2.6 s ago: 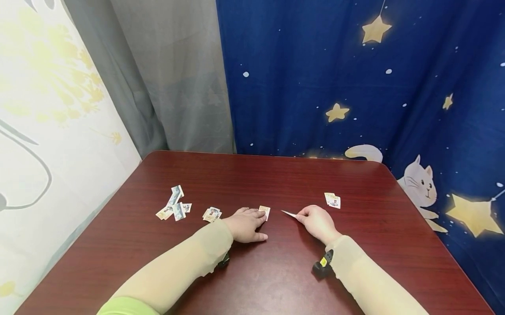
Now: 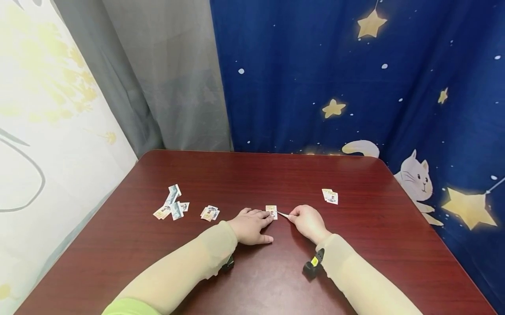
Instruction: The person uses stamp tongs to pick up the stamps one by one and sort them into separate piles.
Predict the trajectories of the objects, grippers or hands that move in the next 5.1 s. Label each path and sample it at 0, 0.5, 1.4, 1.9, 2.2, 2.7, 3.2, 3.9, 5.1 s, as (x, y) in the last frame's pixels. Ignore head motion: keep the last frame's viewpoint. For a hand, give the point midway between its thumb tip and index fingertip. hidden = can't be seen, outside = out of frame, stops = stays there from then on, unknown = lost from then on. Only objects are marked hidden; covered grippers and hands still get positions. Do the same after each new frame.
metal stamp tongs: (286, 216) (286, 216) (287, 216) (292, 214) (298, 213) (318, 210) (336, 208) (352, 207) (350, 207)
yellow and white postage stamp: (271, 212) (271, 212) (273, 212) (278, 211) (283, 209) (304, 205) (322, 201) (337, 200) (338, 201)
yellow and white postage stamp: (209, 213) (209, 213) (209, 213) (209, 213) (211, 213) (214, 213) (222, 214) (233, 214) (243, 216)
yellow and white postage stamp: (213, 213) (213, 213) (213, 213) (213, 213) (214, 212) (215, 212) (224, 212) (234, 213) (244, 214)
left hand: (269, 230) (269, 230) (263, 229) (240, 225) (225, 222) (211, 222) (218, 224) (229, 226) (240, 227)
right hand: (285, 219) (285, 219) (286, 219) (292, 218) (298, 217) (319, 214) (337, 213) (352, 214) (349, 212)

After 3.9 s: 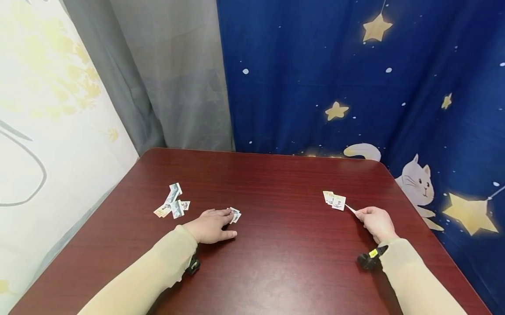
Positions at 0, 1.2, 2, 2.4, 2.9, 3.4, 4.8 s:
metal stamp tongs: (353, 210) (351, 209) (305, 205) (295, 206) (284, 213) (279, 216) (279, 215)
yellow and white postage stamp: (234, 214) (245, 216) (254, 216) (259, 216) stops
yellow and white postage stamp: (236, 213) (246, 214) (256, 214) (260, 215) (262, 214) (262, 213) (255, 212)
left hand: (230, 225) (241, 227) (250, 228) (255, 227) (258, 227) (260, 227) (250, 223)
right hand: (353, 217) (350, 215) (307, 210) (296, 211) (285, 217) (280, 219) (279, 219)

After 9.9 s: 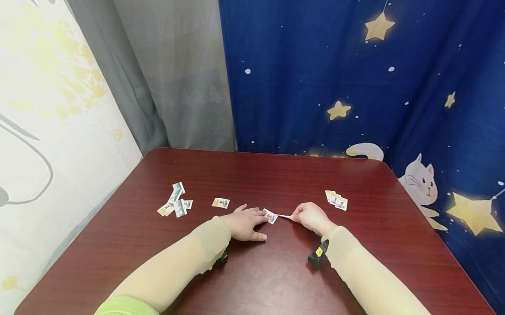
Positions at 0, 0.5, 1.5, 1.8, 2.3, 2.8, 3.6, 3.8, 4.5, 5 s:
metal stamp tongs: (286, 216) (287, 220) (285, 223) (287, 218) (284, 217) (283, 217) (284, 217) (284, 217) (292, 214) (316, 210)
yellow and white postage stamp: (270, 216) (270, 216) (269, 216) (269, 216) (269, 216) (269, 215) (269, 216) (270, 215) (278, 213) (301, 206)
right hand: (288, 220) (288, 224) (287, 227) (288, 223) (284, 221) (283, 221) (284, 222) (284, 222) (292, 219) (317, 214)

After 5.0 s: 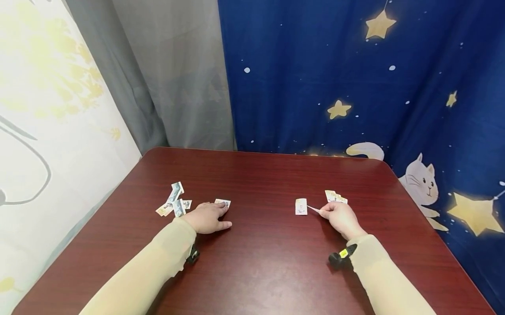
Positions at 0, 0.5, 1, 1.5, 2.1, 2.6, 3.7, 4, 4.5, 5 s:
metal stamp tongs: (316, 210) (334, 209) (342, 209) (344, 209) (347, 208) (340, 206) (290, 213) (285, 214) (281, 215) (279, 216)
yellow and white postage stamp: (301, 207) (319, 206) (327, 204) (330, 205) stops
yellow and white postage stamp: (223, 204) (226, 206) (227, 207) hidden hidden (228, 206) (246, 211) (254, 212) (260, 214) (260, 215)
right hand: (317, 214) (336, 215) (344, 214) (347, 213) (349, 212) (341, 211) (291, 217) (286, 218) (282, 220) (279, 221)

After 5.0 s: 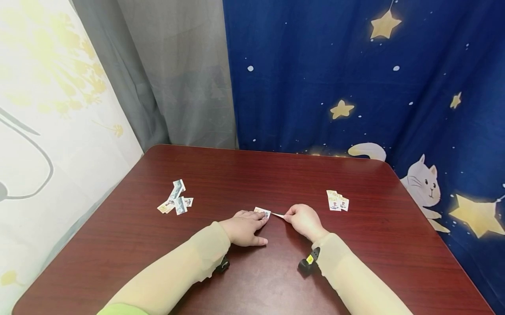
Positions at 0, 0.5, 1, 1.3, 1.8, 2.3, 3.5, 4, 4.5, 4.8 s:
metal stamp tongs: (280, 215) (281, 217) (283, 221) (283, 222) (284, 219) (283, 218) (289, 216) (295, 215) (304, 214) (309, 215)
yellow and white postage stamp: (262, 214) (263, 213) (265, 213) (266, 214) (267, 215) (268, 215) (275, 214) (281, 212) (290, 212) (295, 212)
left hand: (264, 231) (264, 230) (264, 231) (264, 231) (264, 232) (265, 233) (256, 229) (226, 221) (201, 212) (192, 210)
right hand: (280, 220) (282, 221) (285, 225) (285, 227) (285, 224) (284, 222) (289, 220) (296, 219) (305, 219) (310, 219)

